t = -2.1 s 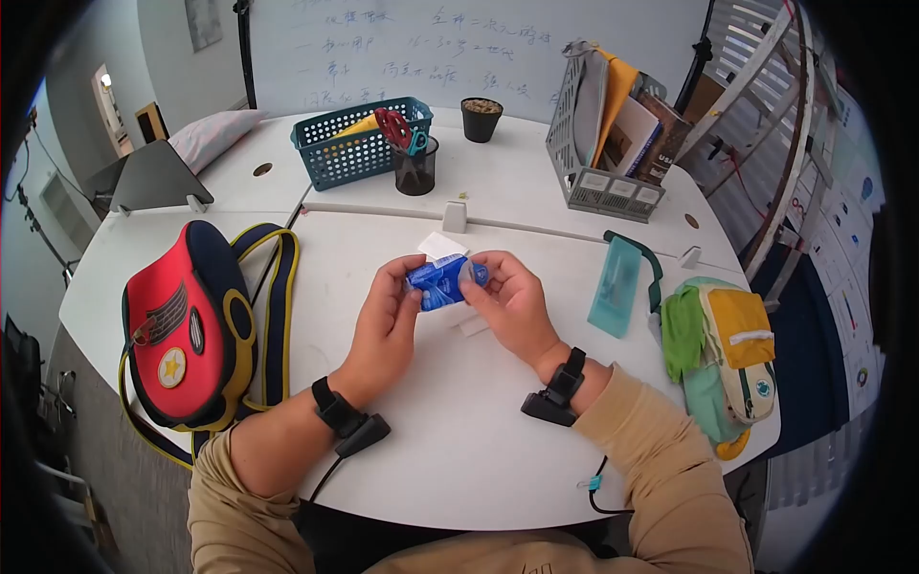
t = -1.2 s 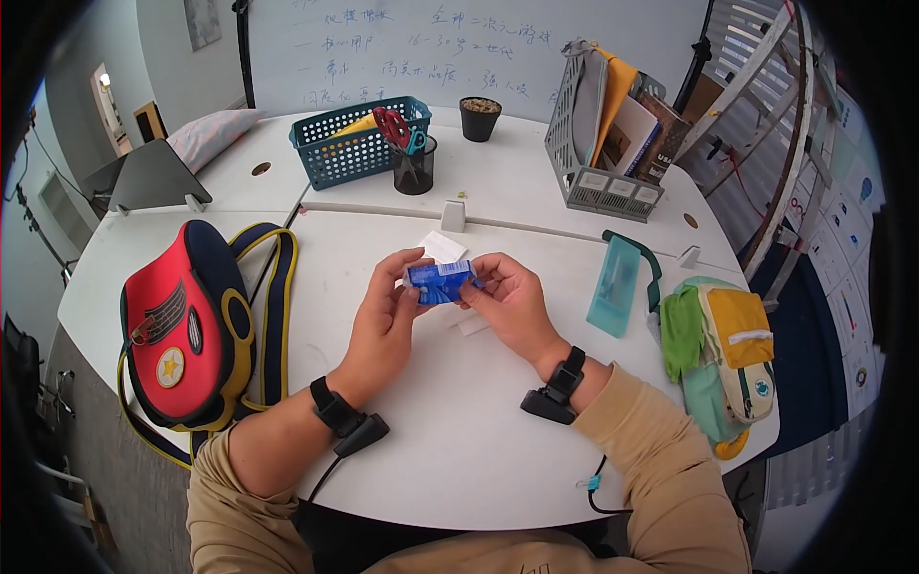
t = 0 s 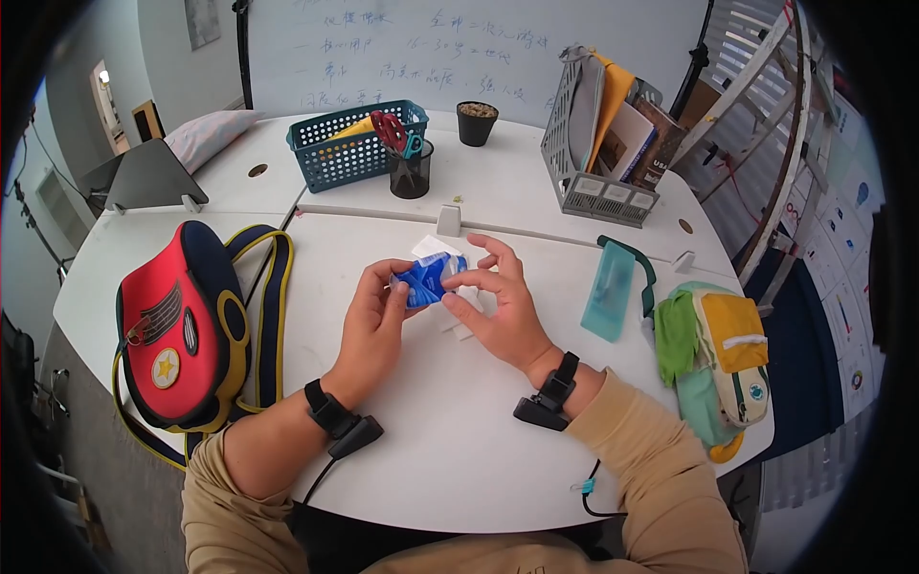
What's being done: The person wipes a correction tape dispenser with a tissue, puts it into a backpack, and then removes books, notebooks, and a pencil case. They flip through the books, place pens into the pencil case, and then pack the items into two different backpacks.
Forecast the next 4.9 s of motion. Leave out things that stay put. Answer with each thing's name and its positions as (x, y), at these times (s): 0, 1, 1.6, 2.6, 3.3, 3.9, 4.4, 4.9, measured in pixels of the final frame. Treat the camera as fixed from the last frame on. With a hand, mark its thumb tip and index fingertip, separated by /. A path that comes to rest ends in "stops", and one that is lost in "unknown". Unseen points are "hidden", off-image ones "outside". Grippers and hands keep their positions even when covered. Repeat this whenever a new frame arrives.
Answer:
blue tissue packet: (428, 280) (433, 289) (441, 289) (442, 294) (439, 288) (419, 287) (391, 277) (392, 276)
left hand: (402, 284)/(409, 266) (400, 282)/(404, 280) (419, 293)/(419, 266) (412, 288)/(444, 286) (399, 276)/(418, 266) (388, 277)/(416, 282) (362, 269)/(391, 267) (365, 268)/(391, 270)
right hand: (449, 305)/(447, 287) (447, 318)/(459, 307) (433, 330)/(441, 301) (428, 350)/(440, 318) (434, 334)/(437, 293) (455, 298)/(463, 258) (451, 320)/(467, 276) (457, 304)/(469, 264)

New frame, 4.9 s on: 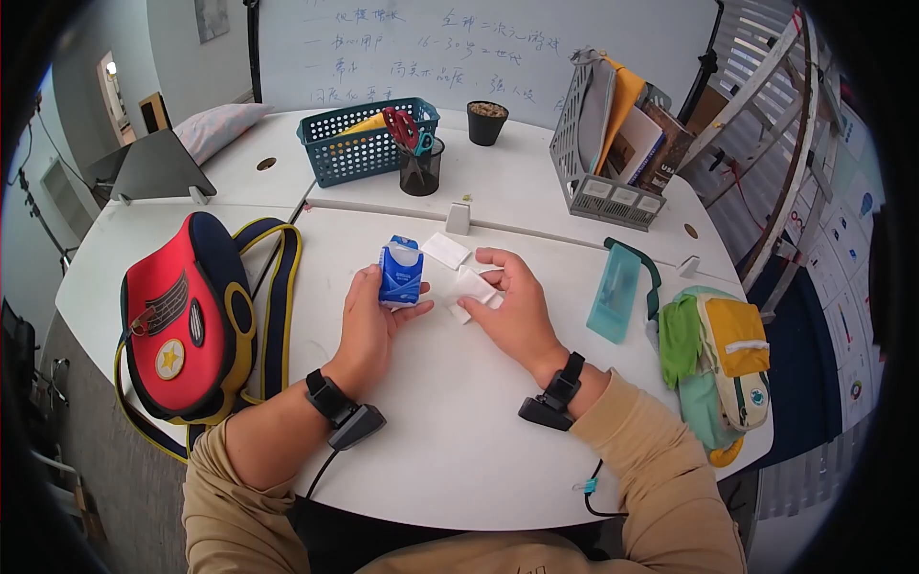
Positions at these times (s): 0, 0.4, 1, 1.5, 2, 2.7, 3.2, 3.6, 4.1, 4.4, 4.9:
blue tissue packet: (401, 273) (400, 273) (401, 275) (427, 292) (427, 293) (434, 295) (433, 298) (433, 295) (436, 297) stops
folded white tissue: (475, 287) (469, 292) (468, 273) (470, 266) (464, 274) (472, 277) (465, 285) (457, 282) (451, 284) stops
left hand: (373, 263)/(399, 266) (373, 264)/(398, 266) (374, 264)/(400, 267) (404, 273)/(428, 277) (404, 274)/(428, 274) (412, 277)/(434, 281) (413, 279)/(435, 283) (409, 277)/(432, 280) (412, 278)/(438, 281) stops
right hand: (464, 302)/(477, 263) (459, 311)/(488, 267) (471, 288)/(482, 261) (479, 276)/(481, 263) (472, 283)/(475, 272) (474, 284)/(480, 270) (464, 295)/(468, 279) (472, 286)/(475, 274) (467, 292)/(464, 283) (461, 296)/(454, 281) (468, 286)/(472, 251)

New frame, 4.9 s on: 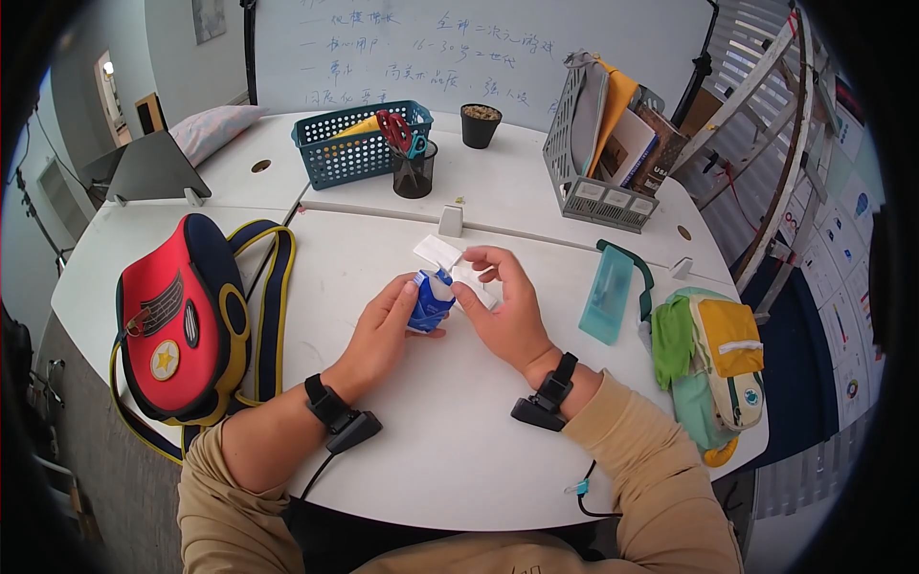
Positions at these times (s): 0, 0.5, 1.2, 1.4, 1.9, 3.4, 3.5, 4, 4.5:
blue tissue packet: (431, 301) (422, 305) (410, 303) (415, 303) (409, 299) (419, 311) stops
left hand: (409, 281)/(436, 280) (445, 307)/(438, 300) (423, 296)/(418, 296) (404, 277)/(418, 288) (388, 270)/(410, 284) (437, 338)/(423, 287) stops
right hand: (460, 288)/(464, 253) (455, 296)/(467, 263) (474, 279)/(483, 267) (465, 298)/(481, 285) (464, 290)/(476, 279) (448, 301)/(465, 282) (448, 304)/(465, 284) (453, 296)/(469, 280) (454, 292)/(470, 263)

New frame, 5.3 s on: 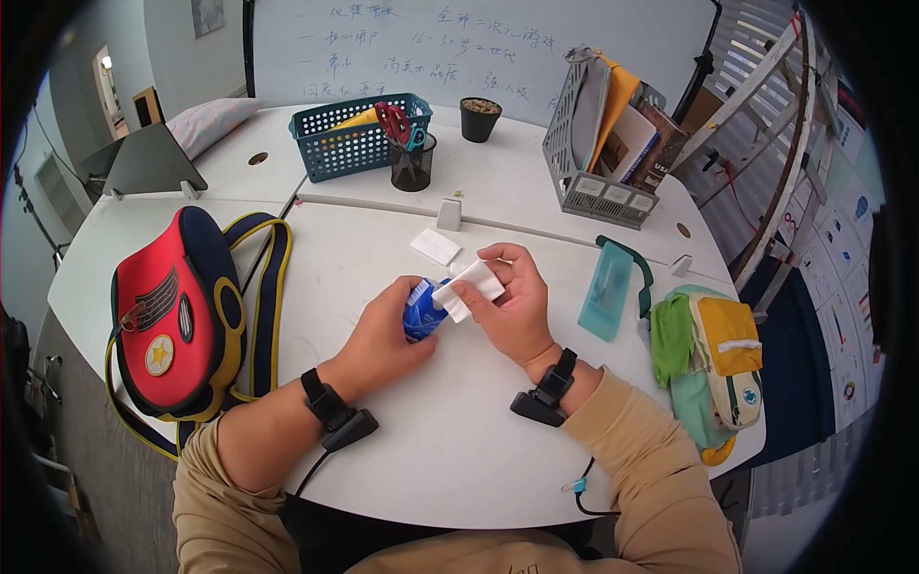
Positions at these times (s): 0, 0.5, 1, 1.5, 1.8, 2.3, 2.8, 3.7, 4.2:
folded white tissue: (468, 290) (472, 283) (468, 283) (460, 274) (458, 275) (459, 276) (457, 279) (441, 290) (440, 289)
left hand: (432, 338)/(426, 292) (435, 341)/(430, 296) (438, 348)/(434, 301) (436, 341)/(431, 294) (444, 341)/(433, 295) (447, 331)/(435, 298) (437, 313)/(423, 288) (417, 309)/(415, 294) (419, 307)/(426, 294)
right hand: (457, 286)/(478, 255) (461, 279)/(482, 253) (457, 287)/(476, 254) (460, 281)/(478, 248) (461, 280)/(477, 257) (462, 277)/(479, 259) (461, 283)/(475, 260) (447, 296)/(463, 271) (445, 297)/(464, 274)

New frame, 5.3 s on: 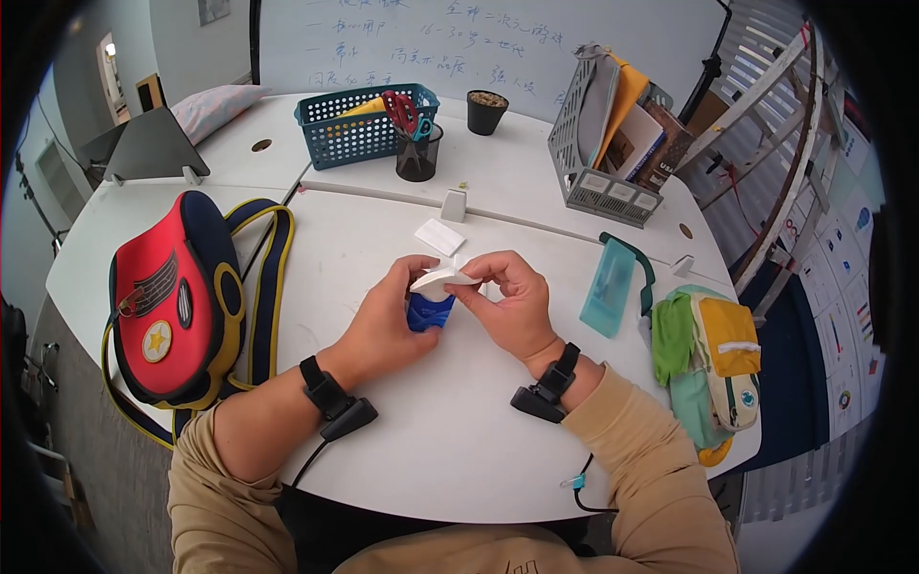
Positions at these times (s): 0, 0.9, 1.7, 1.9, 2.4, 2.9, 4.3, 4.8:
blue tissue packet: (428, 309) (419, 293) (413, 299) (413, 301) (410, 299) (417, 300) stops
folded white tissue: (444, 280) (463, 282) (457, 300) (457, 303) (456, 308) (462, 290) stops
left hand: (433, 328)/(433, 264) (414, 310)/(420, 262) (427, 309)/(421, 274) (427, 310)/(420, 276) (418, 309)/(411, 268) (424, 318)/(424, 280) stops
right hand: (450, 288)/(468, 274) (461, 287)/(469, 267) (443, 306)/(454, 293) (444, 308)/(455, 295) (439, 311)/(453, 301) (445, 298)/(458, 282) (452, 288)/(466, 262) (449, 292)/(463, 263)

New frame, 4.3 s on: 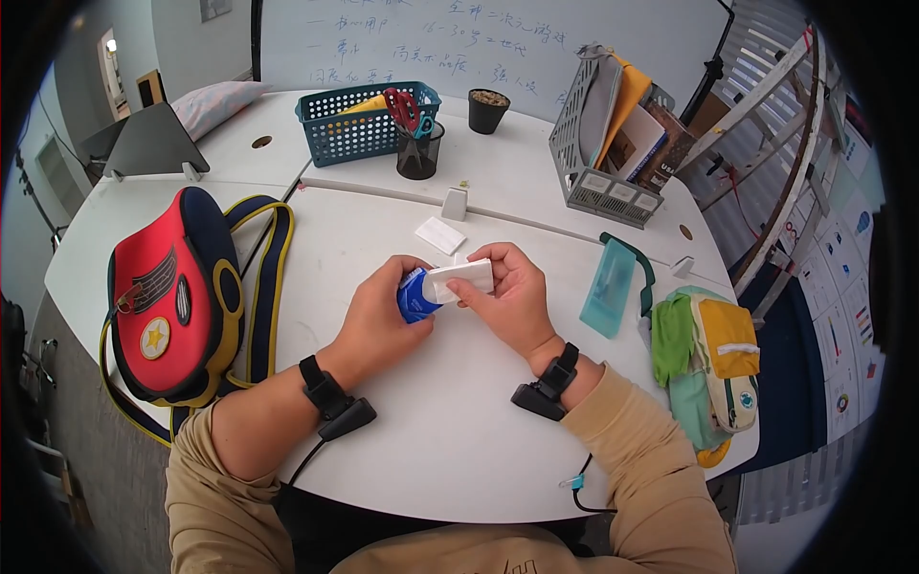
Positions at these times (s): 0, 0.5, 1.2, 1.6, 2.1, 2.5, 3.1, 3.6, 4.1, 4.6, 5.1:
folded white tissue: (459, 281) (460, 287) (466, 288) (459, 290) (450, 288) (446, 291) (432, 290) (437, 285) (434, 289) hidden hidden
left hand: (428, 317)/(422, 272) (425, 320)/(428, 273) (423, 320)/(431, 273) (428, 322)/(433, 278) (424, 316)/(428, 265) (425, 315)/(431, 255) (428, 316)/(427, 254) (431, 310)/(422, 267) (439, 310)/(428, 268) (442, 316)/(430, 270) (448, 320)/(435, 273)
right hand: (453, 286)/(467, 261) (450, 291)/(464, 261) (454, 293)/(465, 261) (447, 297)/(460, 266) (447, 298)/(461, 268) (449, 296)/(457, 272) (448, 294)/(453, 286) (455, 290)/(456, 282) (449, 298)/(447, 289) (442, 309)/(432, 293) (446, 307)/(432, 292)

